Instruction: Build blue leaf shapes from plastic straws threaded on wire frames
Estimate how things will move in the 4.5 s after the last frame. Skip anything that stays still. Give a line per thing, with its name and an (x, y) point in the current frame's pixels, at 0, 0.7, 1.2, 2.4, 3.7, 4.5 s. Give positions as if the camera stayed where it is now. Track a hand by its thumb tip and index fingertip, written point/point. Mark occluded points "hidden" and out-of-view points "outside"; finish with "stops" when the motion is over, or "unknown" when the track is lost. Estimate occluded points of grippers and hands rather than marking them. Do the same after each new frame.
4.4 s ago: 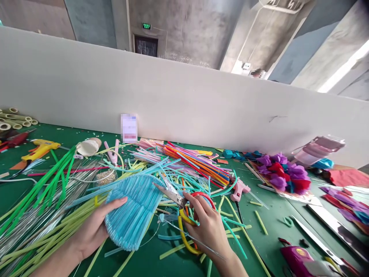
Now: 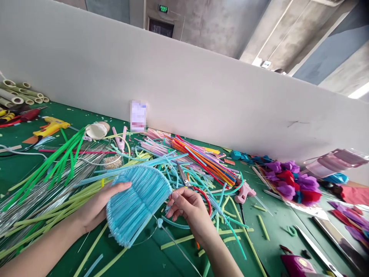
blue leaf shape on wire stem: (138, 203) (136, 198) (137, 179) (135, 180) stops
left hand: (132, 182)/(136, 178) (130, 176)/(138, 176) (130, 178)/(135, 166) (148, 200)/(151, 180) (144, 198)/(148, 180) (144, 199)/(151, 192)
right hand: (174, 192)/(171, 201) (177, 188)/(169, 197) (161, 199)/(158, 205) (164, 195)/(163, 203) (166, 195)/(164, 199) (165, 198)/(163, 200)

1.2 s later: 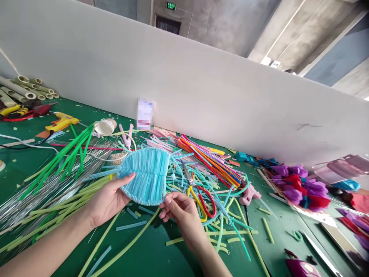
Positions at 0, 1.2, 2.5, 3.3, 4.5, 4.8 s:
blue leaf shape on wire stem: (144, 176) (142, 177) (142, 174) (142, 175) (160, 188) (157, 187)
left hand: (137, 174)/(141, 163) (155, 197)/(157, 178) (150, 195)/(154, 178) (151, 196)/(157, 189) (148, 186)/(146, 170) (147, 184)/(148, 169)
right hand: (167, 196)/(164, 202) (170, 193)/(169, 201) (172, 192)/(170, 197) (171, 196)/(169, 197) (187, 191)/(187, 179) (186, 194)/(182, 184)

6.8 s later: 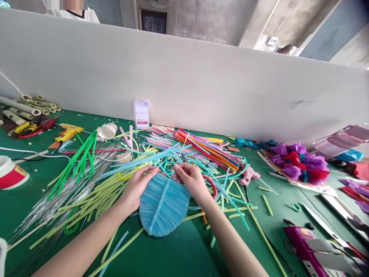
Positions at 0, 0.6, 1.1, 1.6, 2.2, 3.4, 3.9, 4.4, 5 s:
blue leaf shape on wire stem: (163, 204) (164, 198) (171, 174) (165, 165) (153, 165) (157, 167) (158, 168) (157, 169) (154, 170)
left hand: (160, 168)/(159, 170) (159, 169)/(160, 174) (150, 166)/(156, 164) (147, 164)/(146, 160) (133, 156)/(136, 154) (136, 160)/(140, 157) (137, 161)/(142, 156) (137, 161)/(142, 156) (137, 156)/(152, 155)
right hand: (175, 164)/(173, 171) (181, 164)/(179, 170) (196, 162)/(194, 167) (191, 165)/(190, 168) (177, 173)/(174, 179) (182, 171)/(180, 175) (183, 171)/(180, 174) (182, 171)/(180, 175) (181, 170)/(175, 171)

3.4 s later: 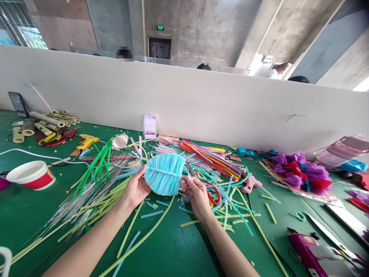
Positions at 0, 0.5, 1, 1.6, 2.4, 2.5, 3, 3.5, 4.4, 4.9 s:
blue leaf shape on wire stem: (165, 173) (166, 175) (165, 175) (162, 176) (167, 182) (167, 182) (161, 181) (162, 181) (165, 184) (165, 184)
left hand: (147, 167)/(150, 164) (147, 168)/(151, 163) (147, 168)/(151, 164) (147, 163)/(160, 163) (156, 171)/(162, 169) (156, 170)/(163, 169) (151, 167)/(158, 167) (153, 168)/(159, 169) (156, 170)/(165, 172) (156, 170)/(165, 173)
right hand: (188, 177)/(186, 181) (188, 177)/(186, 180) (188, 177)/(186, 181) (186, 176)/(182, 177) (190, 176)/(186, 168) (189, 176)/(186, 167) (171, 202)/(184, 165) (168, 205)/(184, 167) (161, 214)/(185, 170) (161, 214)/(185, 170)

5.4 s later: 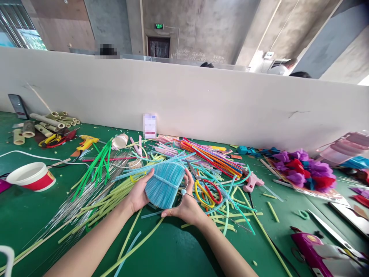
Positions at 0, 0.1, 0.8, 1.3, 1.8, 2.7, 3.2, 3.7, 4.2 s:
blue leaf shape on wire stem: (165, 184) (164, 184) (160, 176) (168, 197) (181, 221) (179, 221) (180, 219) stops
left hand: (156, 170)/(165, 173) (156, 170)/(165, 172) (144, 163)/(157, 162) (145, 164)/(161, 163) (166, 179)/(173, 181) (171, 185)/(167, 191) (171, 185)/(166, 190) (172, 186)/(167, 193) (170, 184)/(168, 190)
right hand: (160, 215)/(185, 170) (160, 216)/(186, 169) (189, 177)/(183, 176) (196, 173)/(188, 181) (191, 174)/(188, 188) (188, 175)/(181, 188) (190, 174)/(182, 185) (189, 174)/(182, 186) (190, 174)/(182, 183)

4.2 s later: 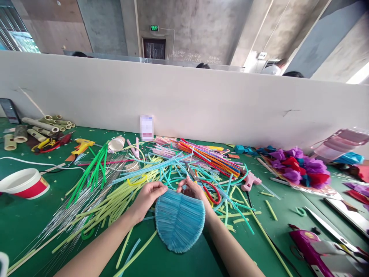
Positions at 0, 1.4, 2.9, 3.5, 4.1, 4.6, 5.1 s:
blue leaf shape on wire stem: (179, 220) (165, 201) (165, 203) (167, 206) (173, 218) (173, 223) (176, 222)
left hand: (168, 186)/(166, 192) (155, 176)/(152, 182) (155, 176)/(153, 182) (158, 179)/(154, 186) (168, 186)/(166, 192) (169, 189)/(167, 195) (169, 188)/(164, 196)
right hand: (188, 176)/(180, 184) (184, 179)/(185, 189) (183, 181)/(186, 189) (185, 179)/(186, 189) (181, 183)/(183, 193) (177, 186)/(179, 196) (179, 183)/(183, 194)

